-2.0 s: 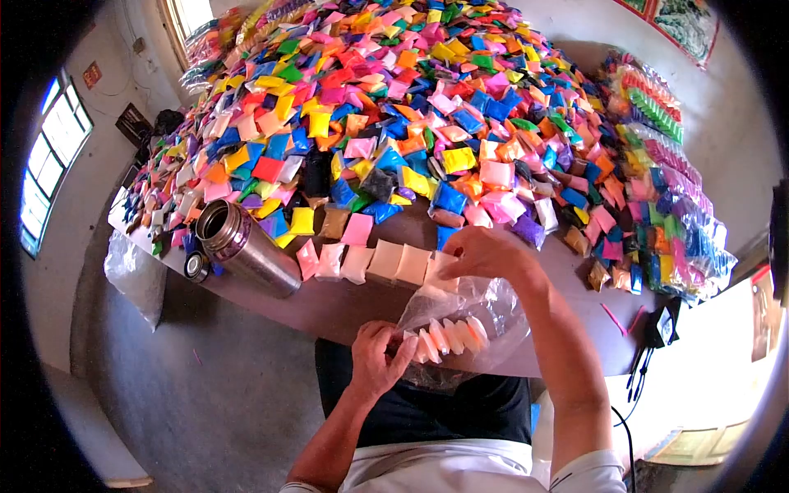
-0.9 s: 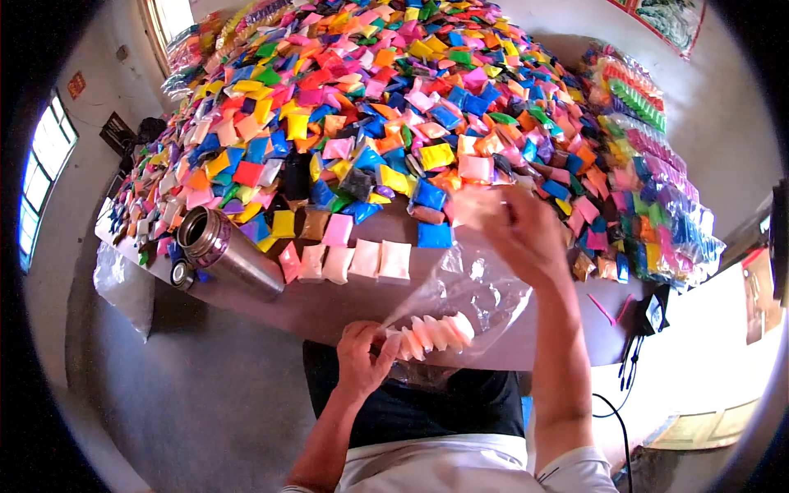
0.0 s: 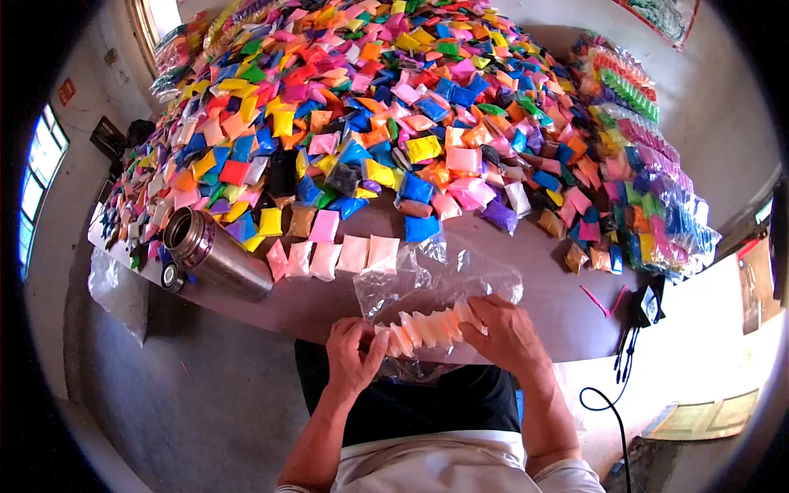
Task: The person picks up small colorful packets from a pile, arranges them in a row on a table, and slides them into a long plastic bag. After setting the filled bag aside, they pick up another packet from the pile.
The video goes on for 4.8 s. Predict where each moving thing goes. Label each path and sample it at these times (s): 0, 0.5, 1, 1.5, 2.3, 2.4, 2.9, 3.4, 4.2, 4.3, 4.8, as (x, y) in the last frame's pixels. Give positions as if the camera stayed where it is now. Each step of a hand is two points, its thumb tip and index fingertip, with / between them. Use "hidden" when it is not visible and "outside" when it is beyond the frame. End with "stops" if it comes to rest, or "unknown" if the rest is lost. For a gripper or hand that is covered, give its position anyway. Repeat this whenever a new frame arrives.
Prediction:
clear plastic bag: (434, 293) (429, 293) (421, 300) (420, 300) (437, 294) (429, 293) (432, 293) (434, 296) (446, 286) (448, 283) (455, 285)
stack of peach packets: (423, 332) (424, 331) (423, 332) (421, 333) (424, 329) (427, 330) (427, 330) (429, 329) (401, 338) (400, 339) (405, 335)
peach packet: (383, 254) (383, 254) (380, 256) (372, 239) (438, 199) (506, 244) (489, 307) (488, 306) hidden hidden hidden
peach packet: (354, 254) (354, 254) (354, 254) (354, 254) (426, 209) (488, 250) (478, 311) (476, 312) hidden hidden hidden
right hand: (465, 324)/(473, 306) (493, 280)/(491, 265) (372, 238)/(376, 220) (379, 263)/(384, 226) (426, 216)/(433, 192) (494, 264)/(487, 219) (481, 312)/(496, 300) (506, 296)/(508, 291) (298, 257)/(295, 252) (304, 256)/(303, 249) (342, 275)/(341, 248)

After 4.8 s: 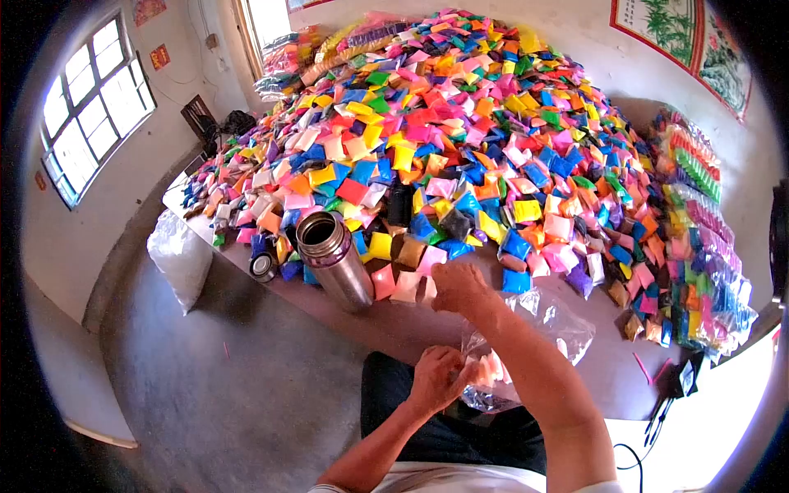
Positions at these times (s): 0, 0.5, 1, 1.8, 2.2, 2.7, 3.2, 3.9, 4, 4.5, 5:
clear plastic bag: (540, 333) (536, 333) (516, 338) stops
stack of peach packets: (488, 369) (479, 379) (508, 367) (515, 366) (516, 366) (517, 366) stops
peach packet: (429, 291) (486, 285) (567, 274) (585, 337) (582, 337) (588, 331) (583, 340) (585, 327) (581, 336) (576, 348) (585, 342)
peach packet: (406, 286) (401, 293) (552, 280) (571, 341) (569, 341) (573, 346) stops
right hand: (441, 307)/(445, 284) (401, 294)/(406, 265) (555, 297)/(562, 258) (585, 341)/(595, 323) (578, 343)/(589, 322) (586, 338)/(590, 329) (589, 331)/(593, 327) (601, 327)/(604, 329) (595, 334)/(598, 334) (590, 345)/(592, 347) (584, 354)/(589, 345)

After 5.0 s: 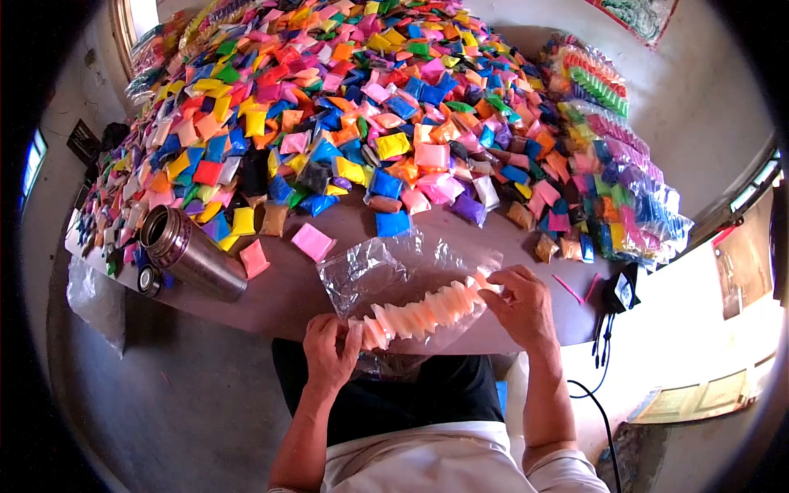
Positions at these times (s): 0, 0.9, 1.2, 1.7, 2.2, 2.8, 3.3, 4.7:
stack of peach packets: (415, 317) (410, 318) (408, 319) (401, 321) (396, 321) (398, 321) (433, 310) (437, 304)
left hand: (359, 324)/(347, 326) (359, 324)/(348, 328) (360, 323)/(347, 327) (361, 323)/(348, 328) (362, 324)/(349, 328) (361, 323)/(350, 328) (365, 313)/(354, 321) (376, 293)/(366, 303)
right hand: (486, 291)/(490, 279) (465, 294)/(467, 280) (446, 305)/(453, 285) (436, 313)/(444, 289) (411, 318)/(419, 294) (395, 327)/(399, 303) (480, 337)/(482, 309) (489, 325)/(492, 290)

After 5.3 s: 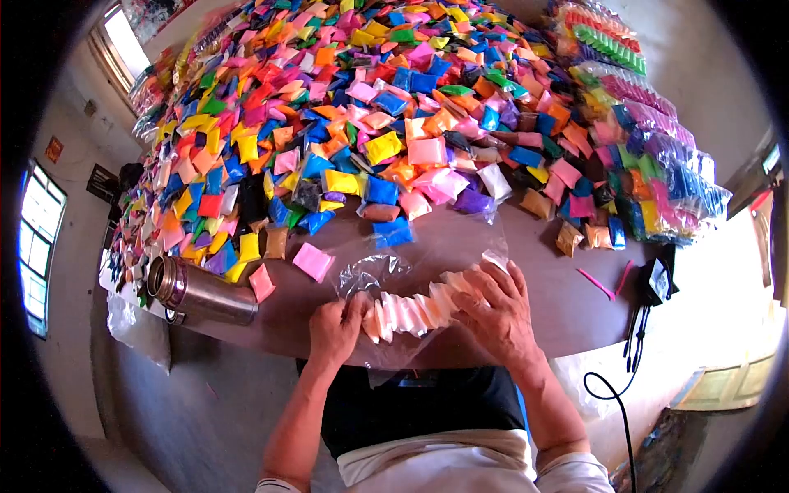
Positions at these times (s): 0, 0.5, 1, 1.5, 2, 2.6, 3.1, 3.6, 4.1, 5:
clear plastic bag: (422, 286) (418, 284) (421, 289) (424, 285) (429, 294) (437, 296) (441, 296) (443, 303) (440, 306) (435, 305)
stack of peach packets: (423, 309) (419, 310) (421, 313) (410, 314) (414, 317) (417, 316) (429, 326) (448, 320) (443, 322) (426, 327)
left hand: (360, 294)/(355, 310) (356, 292)/(351, 306) (364, 292)/(356, 306) (359, 288)/(353, 301) (343, 279)/(346, 304) (382, 313)/(369, 312) (380, 310)/(375, 310) (375, 308)/(371, 308) (370, 310)/(368, 310) (371, 311)/(368, 315)
right hand: (462, 311)/(457, 289) (455, 311)/(448, 281) (436, 342)/(422, 319) (423, 325)/(416, 309) (419, 306)/(406, 294) (421, 301)/(410, 284) (397, 311)/(390, 300) (508, 289)/(510, 272) (484, 305)/(489, 286) (438, 314)/(439, 299)

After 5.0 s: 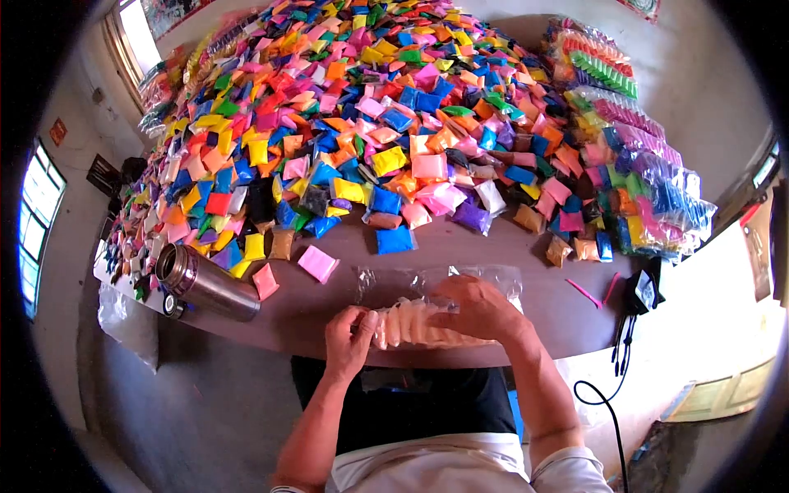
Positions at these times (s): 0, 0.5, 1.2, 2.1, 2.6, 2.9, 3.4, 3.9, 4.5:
stack of peach packets: (425, 327) (433, 329) (442, 325) (430, 326) (426, 330) (427, 329) (428, 329) (456, 329) (456, 327)
left hand: (374, 310)/(370, 315) (374, 311)/(371, 317) (372, 310)/(369, 315) (371, 310)/(367, 316) (371, 310)/(369, 316) (371, 309)/(366, 315) (349, 294)/(340, 295) (426, 306)/(417, 307) (429, 302)/(415, 310)
right hand: (437, 314)/(438, 301) (436, 292)/(431, 285) (501, 315)/(506, 297) (449, 305)/(452, 301) (432, 312)/(435, 306) (431, 303)/(430, 296) (431, 306)/(426, 298) (522, 269)/(524, 258) (491, 321)/(492, 301)

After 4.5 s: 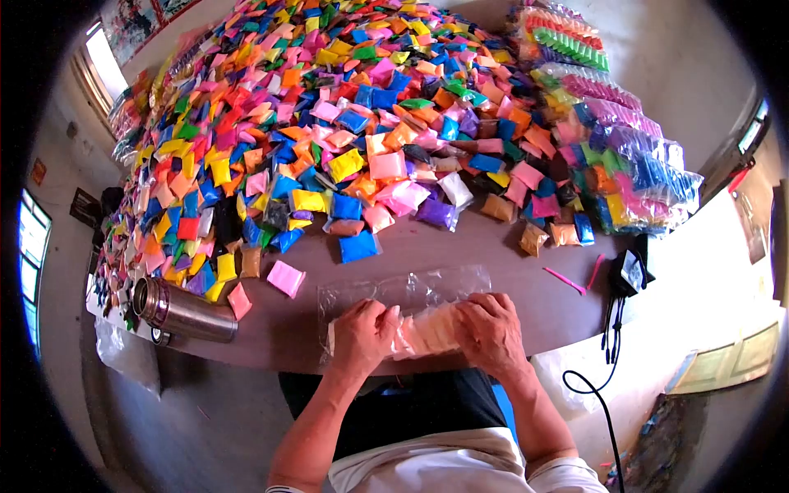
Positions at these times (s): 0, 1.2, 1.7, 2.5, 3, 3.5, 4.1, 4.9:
clear plastic bag: (413, 313) (404, 317) (407, 324) (397, 331) (399, 331) (405, 333) stops
stack of peach packets: (425, 332) (420, 334) (417, 344) (394, 337) (397, 335) (398, 342) stops
left hand: (395, 308)/(381, 318) (408, 328)/(386, 323) (408, 323)/(387, 325) (325, 318)/(319, 318) (375, 342)/(363, 339) (379, 342)/(367, 335) (379, 340)/(369, 332) (387, 341)/(374, 326)
right hand: (462, 322)/(461, 302) (418, 282)/(417, 274) (420, 312)/(419, 306) (414, 322)/(404, 312) (417, 321)/(406, 314) (387, 318)/(390, 308) (383, 315)/(390, 308) (385, 317)/(379, 310)

